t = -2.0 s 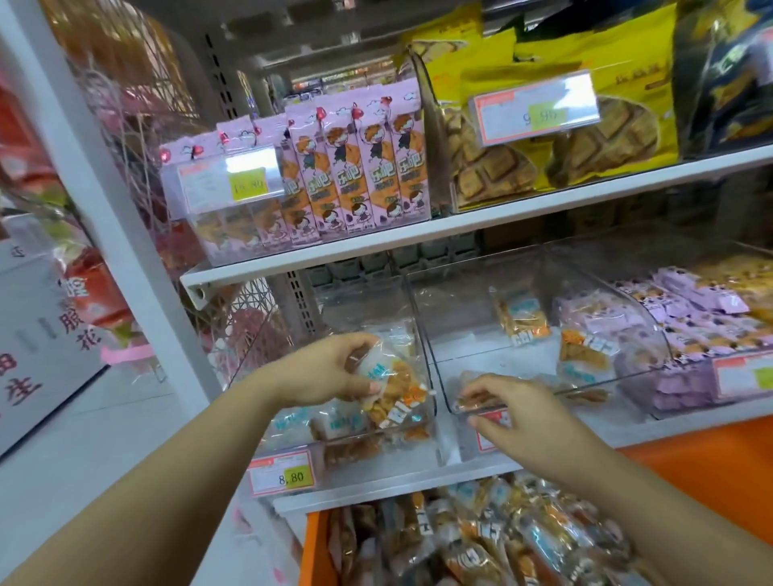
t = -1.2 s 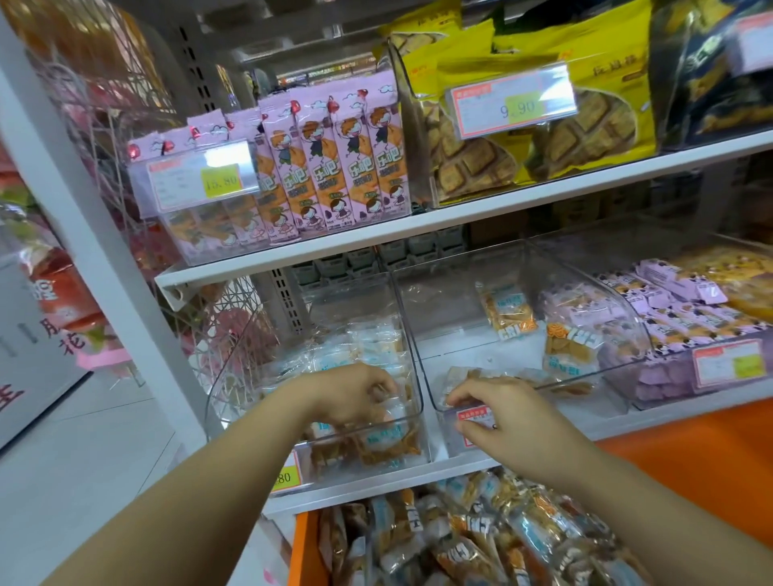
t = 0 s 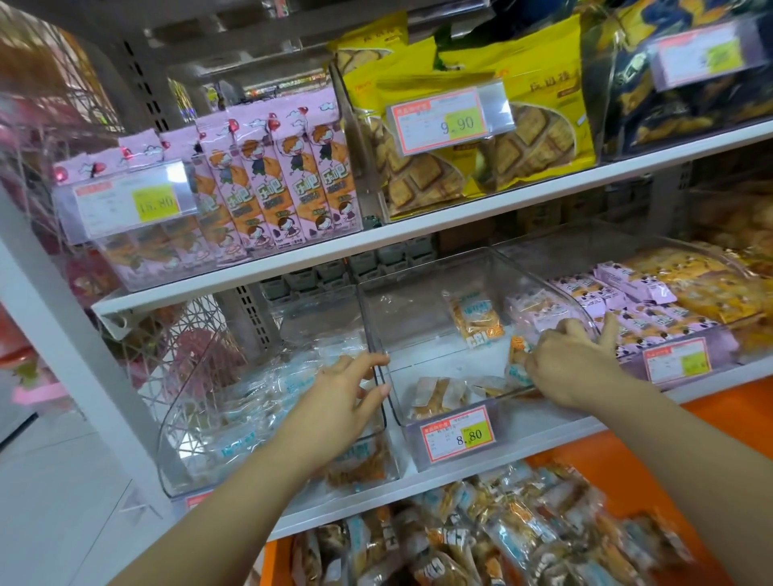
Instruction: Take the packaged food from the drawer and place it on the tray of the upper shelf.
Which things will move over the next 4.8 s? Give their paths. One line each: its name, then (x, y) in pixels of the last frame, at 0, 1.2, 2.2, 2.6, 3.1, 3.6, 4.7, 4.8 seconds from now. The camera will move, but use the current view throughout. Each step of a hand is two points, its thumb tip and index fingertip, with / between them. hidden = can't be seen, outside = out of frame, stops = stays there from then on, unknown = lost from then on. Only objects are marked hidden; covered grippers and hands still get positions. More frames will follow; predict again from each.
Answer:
clear crisp snack packet with teal label: (523, 360) (282, 437) (290, 438) (264, 444) (287, 445) (303, 463) stops
clear crisp snack packet with teal label: (437, 396) (437, 396) (437, 396) (437, 396) (437, 396) (437, 396) (369, 341) (314, 381)
left hand: (390, 378)/(393, 351) (263, 419)/(276, 406) (270, 437)/(284, 420) (220, 456)/(240, 445) (179, 469)/(220, 437) (261, 437)/(274, 416) (291, 434)/(285, 435) (294, 439)/(289, 431)
right hand: (535, 353)/(531, 364) (317, 456)/(311, 433) (302, 449)/(311, 438) (277, 445)/(271, 432) (298, 429)/(294, 424) (403, 354)/(394, 350) (394, 323)/(372, 302) (345, 347)/(321, 323)

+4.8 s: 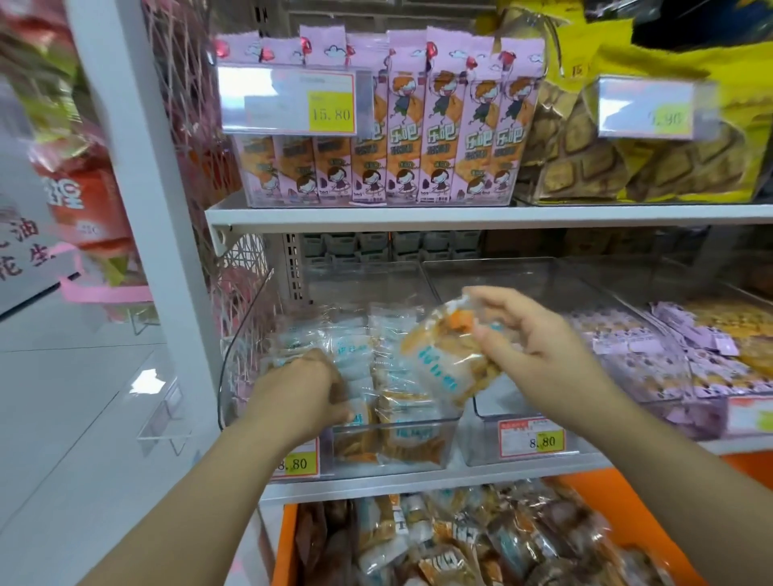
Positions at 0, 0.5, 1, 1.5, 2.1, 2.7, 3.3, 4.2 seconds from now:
clear crisp snack packet with teal label: (451, 352) (343, 339) (338, 374) (345, 370) (358, 363) (353, 398) (341, 420) (348, 427)
left hand: (354, 405)/(346, 395) (340, 358)/(323, 312) (347, 357)/(333, 305) (350, 353)/(354, 325) (305, 368)/(324, 367) (320, 398)/(331, 395) (326, 389)/(334, 397) (330, 413)/(333, 401)
right hand: (470, 324)/(459, 292) (393, 311)/(364, 303) (348, 387)/(343, 368) (369, 360)/(351, 341) (363, 354)/(360, 325) (350, 401)/(336, 371) (345, 401)/(334, 400) (355, 405)/(342, 403)

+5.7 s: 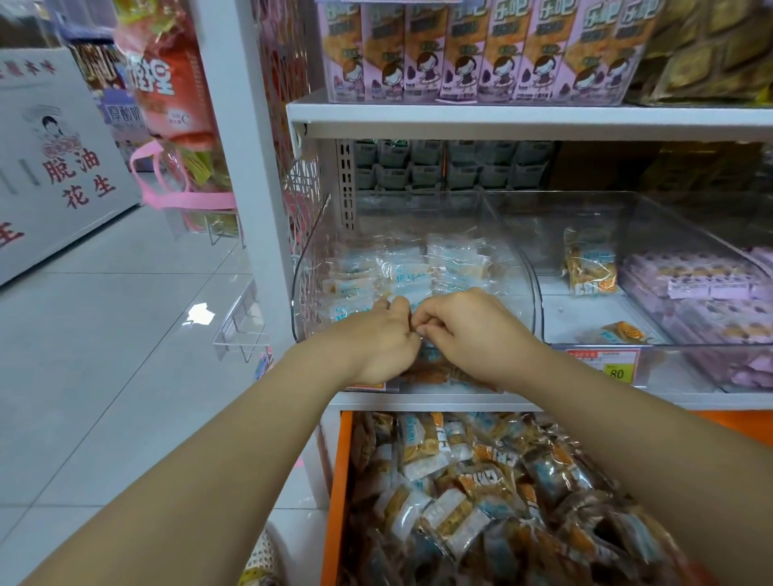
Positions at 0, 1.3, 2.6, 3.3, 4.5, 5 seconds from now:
clear crisp snack packet with teal label: (618, 335) (618, 335) hidden hidden (701, 273) (586, 213)
left hand: (414, 329)/(405, 328) (422, 342)/(419, 323) (457, 324)/(462, 311) (506, 308)/(499, 298) (678, 264)/(670, 230) (546, 208)/(546, 193)
right hand: (420, 321)/(408, 330) (472, 310)/(447, 294) (509, 345)/(494, 313) (573, 291)/(568, 250) (684, 275)/(701, 261) (566, 344)/(551, 311)

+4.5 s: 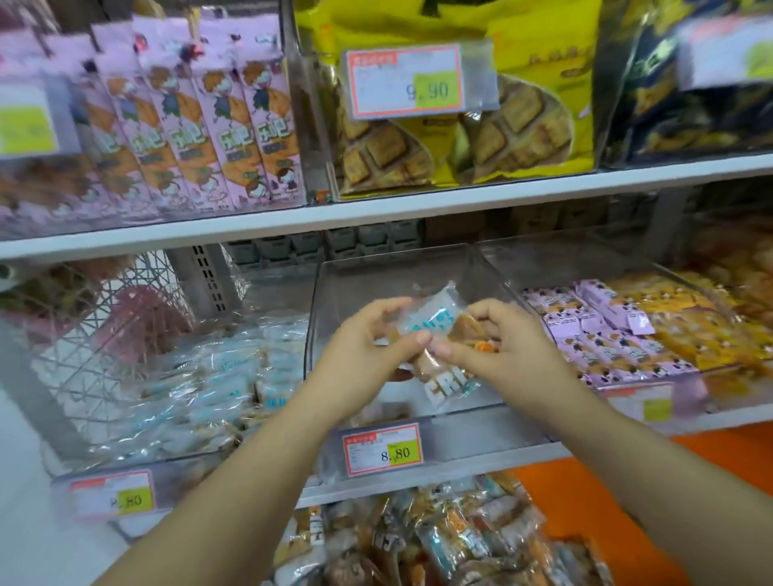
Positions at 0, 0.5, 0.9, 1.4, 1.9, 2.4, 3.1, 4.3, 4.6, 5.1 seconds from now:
clear crisp snack packet with teal label: (440, 344) (311, 303) (298, 322) (419, 352) (487, 340) (533, 324) (468, 346) (451, 331) (452, 332) (452, 326)
clear crisp snack packet with teal label: (384, 413) (384, 413) (412, 358) (484, 351) (522, 349) (551, 326) (468, 351) (453, 338) (454, 339) (454, 330)
left hand: (429, 334)/(421, 300) (295, 296)/(292, 282) (282, 306)/(288, 298) (414, 325)/(421, 332) (529, 353)/(502, 310) (575, 361)/(513, 254) (456, 363)/(461, 323) (454, 334)/(443, 295) (452, 335)/(444, 303) (453, 338)/(447, 290)
right hand: (431, 346)/(446, 329) (390, 414)/(391, 376) (421, 365)/(416, 356) (535, 362)/(488, 346) (543, 331)/(594, 264) (594, 292)/(594, 251) (532, 325)/(530, 287) (513, 362)/(515, 294) stops

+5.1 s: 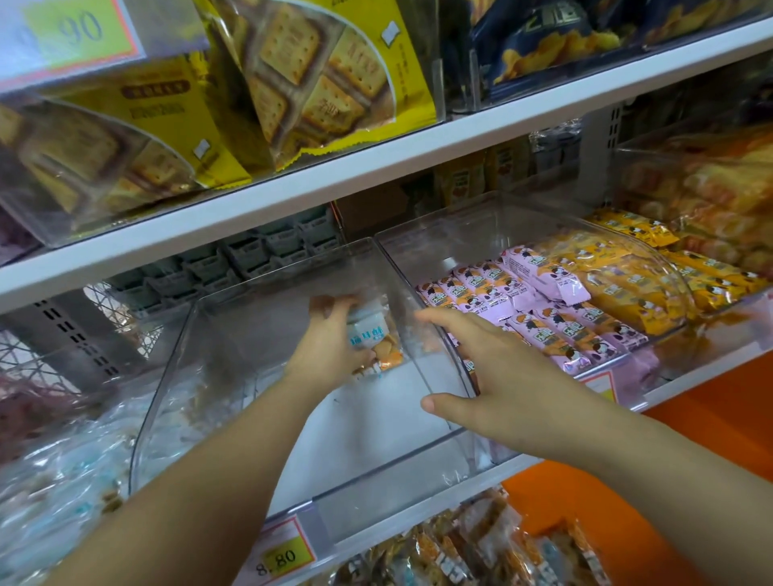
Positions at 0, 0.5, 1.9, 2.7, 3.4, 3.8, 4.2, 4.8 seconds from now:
left hand: (374, 353)/(358, 297) (373, 355)/(321, 318) outside outside outside/(248, 584) outside/(260, 581) outside outside
right hand: (415, 397)/(403, 305) (416, 396)/(403, 301) outside outside outside outside outside outside

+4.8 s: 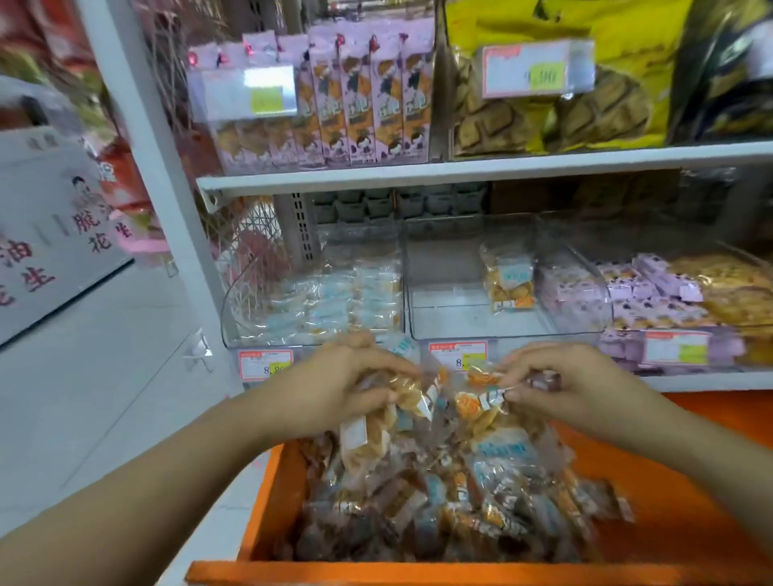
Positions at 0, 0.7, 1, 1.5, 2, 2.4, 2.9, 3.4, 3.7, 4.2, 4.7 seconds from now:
clear crisp snack packet with orange logo: (495, 423) (515, 296) (523, 312) (557, 245) (638, 274) (636, 262) (612, 260) (547, 286) stops
clear crisp snack packet with orange logo: (408, 384) (477, 258) (490, 296) (511, 276) (537, 252) (575, 258) (596, 251) (543, 279) (538, 282) (538, 275) (538, 275)
clear snack packet of brown crisps: (365, 437) (469, 323) (469, 344) (468, 332) (468, 332) (468, 332) (468, 332) (468, 332) (468, 332) (468, 332) (452, 297)
left hand: (401, 393)/(430, 369) (476, 277)/(487, 243) (473, 303)/(485, 285) (525, 257)/(509, 265) (515, 256)/(505, 251) (557, 269)/(554, 268) (573, 275)/(554, 255) (527, 295)/(532, 270) (523, 294)/(528, 264) (487, 287)/(473, 264) (466, 302)/(454, 271)
right hand: (502, 396)/(499, 401) (524, 288)/(521, 288) (535, 302)/(535, 312) (572, 249)/(573, 240) (626, 268)/(658, 247) (633, 273)/(675, 225) (615, 281)/(642, 237) (601, 301)/(598, 276) (597, 298)/(596, 276) stops

